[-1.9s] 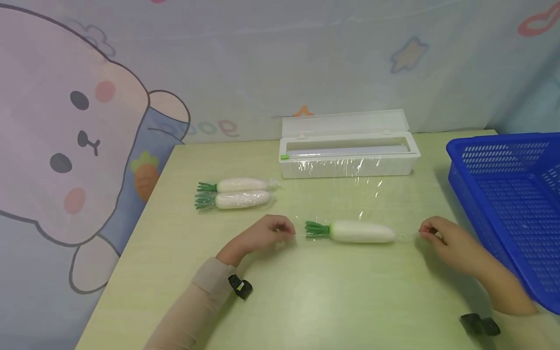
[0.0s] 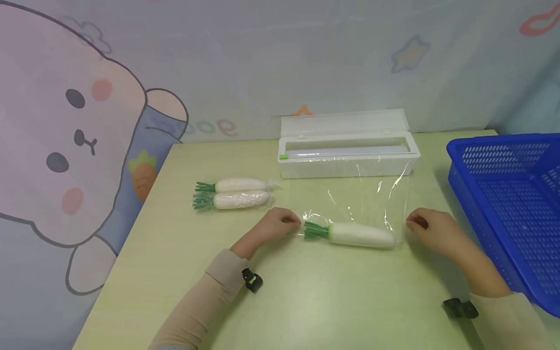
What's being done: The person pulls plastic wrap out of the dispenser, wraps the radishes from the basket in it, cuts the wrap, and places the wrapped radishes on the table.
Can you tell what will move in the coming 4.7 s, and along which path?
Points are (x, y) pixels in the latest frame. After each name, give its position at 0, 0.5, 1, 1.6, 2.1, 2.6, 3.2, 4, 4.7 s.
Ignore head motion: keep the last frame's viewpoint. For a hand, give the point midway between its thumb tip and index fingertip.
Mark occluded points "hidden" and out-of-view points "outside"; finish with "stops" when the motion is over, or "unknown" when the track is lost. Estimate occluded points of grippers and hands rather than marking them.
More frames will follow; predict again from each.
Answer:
white radish with green stalks: (353, 234) (352, 235) (352, 234) (351, 224) (350, 215) (349, 206) (348, 195) (346, 185) (345, 186)
clear plastic wrap sheet: (353, 207) (354, 208) (353, 208) (352, 201) (351, 196) (350, 191) (349, 183) (346, 176) (345, 177)
left hand: (296, 222) (310, 221) (332, 250) (331, 226) (330, 214) (330, 202) (328, 192) (325, 188) (327, 183)
right hand: (398, 220) (386, 226) (359, 248) (359, 225) (356, 213) (353, 202) (352, 191) (352, 182) (352, 183)

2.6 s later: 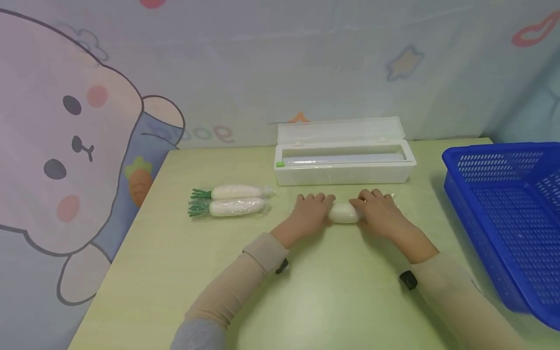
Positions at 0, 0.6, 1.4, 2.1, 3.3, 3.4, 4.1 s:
white radish with green stalks: (346, 213) (345, 201) (343, 192) stops
clear plastic wrap sheet: (346, 197) (345, 190) (342, 182) stops
left hand: (327, 209) (325, 198) (321, 194) (323, 189) (281, 164) stops
right hand: (350, 209) (348, 197) (349, 189) (348, 189) (282, 160) (280, 161) (281, 166)

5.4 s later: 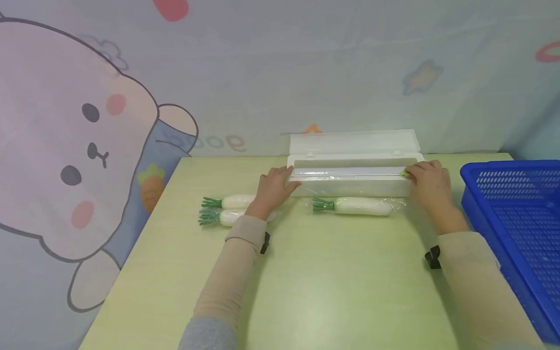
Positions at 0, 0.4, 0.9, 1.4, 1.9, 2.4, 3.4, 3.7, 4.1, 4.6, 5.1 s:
clear plastic wrap sheet: (356, 197) (356, 197) (356, 197) (359, 199) (360, 200) (361, 205) (358, 211) (358, 208) (358, 204) (355, 202) (351, 201)
green slide cutter: (405, 174) (424, 174) stops
left hand: (294, 174) (294, 174) (296, 173) (302, 181) (300, 184) (300, 191) (299, 211) (302, 209) (305, 198) (305, 201) (298, 183)
right hand: (396, 172) (416, 173) (422, 170) (416, 175) (413, 179) (411, 186) (404, 213) (401, 212) (401, 197) (391, 204) (390, 210)

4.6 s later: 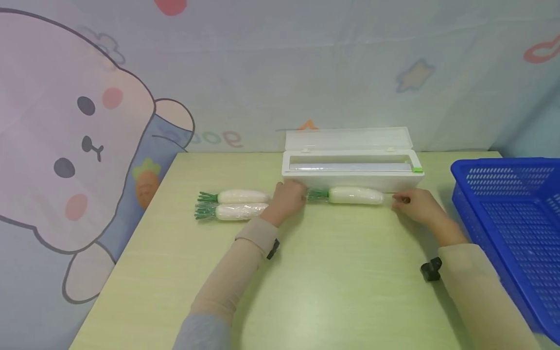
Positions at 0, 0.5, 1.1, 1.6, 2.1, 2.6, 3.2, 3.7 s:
white radish with green stalks: (347, 195) (343, 193) (312, 252) (321, 220) (340, 219) (338, 219) (337, 219) (338, 229)
clear plastic wrap sheet: (348, 195) (343, 193) (312, 252) (321, 220) (340, 219) (338, 219) (337, 219) (338, 229)
left hand: (300, 196) (294, 178) (306, 197) (291, 190) (293, 205) (293, 215) (291, 213) (292, 219)
right hand: (384, 200) (383, 205) (317, 293) (353, 238) (370, 211) (365, 211) (366, 208) (368, 218)

